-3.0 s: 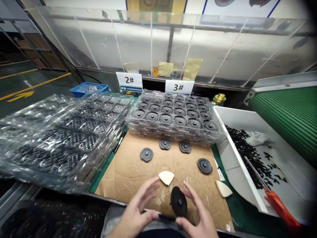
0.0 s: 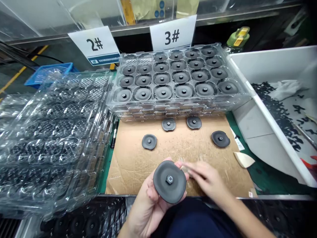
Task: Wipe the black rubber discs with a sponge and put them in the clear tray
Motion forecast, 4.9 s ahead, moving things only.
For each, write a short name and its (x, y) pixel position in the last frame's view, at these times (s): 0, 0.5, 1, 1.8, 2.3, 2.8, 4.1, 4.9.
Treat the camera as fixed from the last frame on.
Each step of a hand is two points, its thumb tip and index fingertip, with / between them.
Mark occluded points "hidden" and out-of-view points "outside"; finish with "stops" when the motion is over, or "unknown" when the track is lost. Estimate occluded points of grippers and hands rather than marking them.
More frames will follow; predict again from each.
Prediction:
black rubber disc: (170, 181) (178, 194) (174, 185) (169, 173) (177, 186) (174, 185) hidden (164, 181)
cream wedge sponge: (182, 165) (187, 178) (161, 183) (174, 187) (192, 175) (167, 164) (158, 185) (191, 148)
left hand: (157, 190)/(169, 163) (175, 197)/(178, 167) unknown
right hand: (194, 166)/(185, 160) (192, 182)/(169, 181) (193, 182)/(171, 175) (185, 193)/(167, 182) (206, 189)/(187, 175) (188, 171)/(169, 169) (183, 191)/(160, 189) (196, 153)/(191, 146)

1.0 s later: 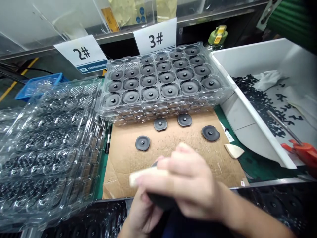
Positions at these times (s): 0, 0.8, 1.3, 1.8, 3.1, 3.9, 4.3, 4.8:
black rubber disc: (161, 181) (158, 170) (164, 182) (162, 182) hidden (151, 179) (162, 190) (152, 184)
cream wedge sponge: (137, 178) (152, 181) (171, 169) (147, 161) (139, 181) (183, 145) (158, 171) (140, 171)
right hand: (171, 175)/(151, 171) (166, 187)/(149, 178) (186, 181)/(169, 169) (169, 166)/(152, 166) (165, 185)/(145, 185) (188, 150)/(183, 143) (167, 177)/(150, 175) (156, 177)/(140, 174)

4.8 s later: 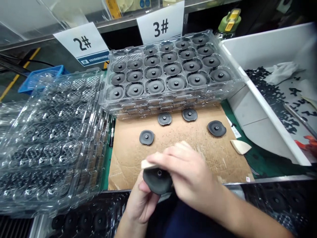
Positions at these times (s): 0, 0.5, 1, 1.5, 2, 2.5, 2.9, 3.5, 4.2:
black rubber disc: (158, 177) (157, 189) (154, 174) (162, 183) (162, 174) (156, 182) (152, 172) (152, 182) (158, 175)
cream wedge sponge: (148, 164) (137, 175) (181, 162) (154, 161) (170, 156) (152, 170) (138, 188) (181, 155) (164, 167)
left hand: (149, 183)/(157, 166) (148, 181)/(158, 158) (135, 184)/(154, 156) (154, 187)/(161, 162) (149, 187)/(156, 156) (150, 181)/(154, 156) (145, 186)/(150, 160) (132, 193)/(151, 161) (154, 187)/(151, 157)
right hand: (164, 170)/(146, 167) (164, 168)/(146, 165) (189, 161)/(180, 157) (170, 173)/(154, 168) (180, 159)/(166, 158) (179, 179)/(162, 162) (162, 198)/(141, 188) (183, 157)/(175, 150) (176, 173)/(158, 166)

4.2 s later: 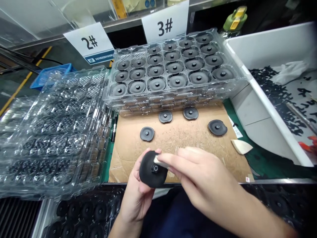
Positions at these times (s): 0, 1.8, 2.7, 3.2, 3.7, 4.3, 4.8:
black rubber disc: (154, 169) (150, 177) (159, 170) (148, 194) (159, 185) (55, 176) (57, 172)
cream wedge sponge: (160, 161) (159, 142) (174, 148) stops
left hand: (149, 178)/(148, 152) (124, 187)/(146, 153) (164, 186)/(134, 151) (148, 229)/(139, 157) (162, 217)/(148, 159) (38, 194)/(60, 185) (32, 184)/outside
right hand: (171, 166)/(154, 159) (169, 148)/(155, 143) (169, 168)/(163, 162) (150, 213)/(141, 207) (163, 188)/(159, 181) (174, 130)/(168, 133) (173, 132)/(167, 135)

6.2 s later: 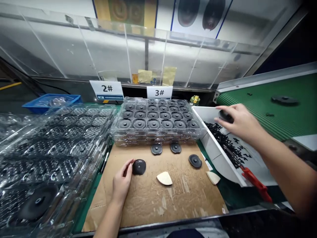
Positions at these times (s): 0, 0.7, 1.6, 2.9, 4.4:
cream wedge sponge: (164, 178) (164, 178) (137, 182) (161, 178) (152, 172)
black rubber disc: (226, 116) (152, 200) (139, 180) (170, 197) hidden
left hand: (132, 165)/(133, 160) (145, 200)/(145, 183) (134, 186)/(139, 175) (165, 188)/(167, 176) (157, 188)/(153, 175)
right hand: (215, 120)/(217, 110) (154, 218)/(148, 179) (146, 186)/(135, 183) (176, 176)/(165, 173) (163, 184)/(153, 175)

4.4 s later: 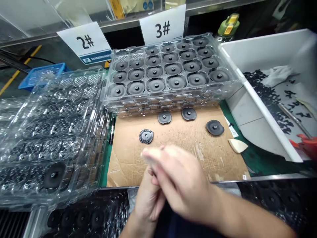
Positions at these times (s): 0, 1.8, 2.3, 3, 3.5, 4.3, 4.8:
cream wedge sponge: (150, 158) (168, 176) (180, 160) (172, 142) (173, 148) stops
black rubber disc: hidden (161, 162) (163, 168) (165, 179) (165, 170) (149, 187) (130, 88)
left hand: (161, 171)/(158, 152) (159, 165)/(156, 147) unknown
right hand: (166, 175)/(151, 162) (174, 180)/(159, 167) (192, 172)/(176, 159) (175, 143)/(167, 137) (190, 158)/(182, 145) (162, 134)/(171, 144) (155, 135)/(163, 141)

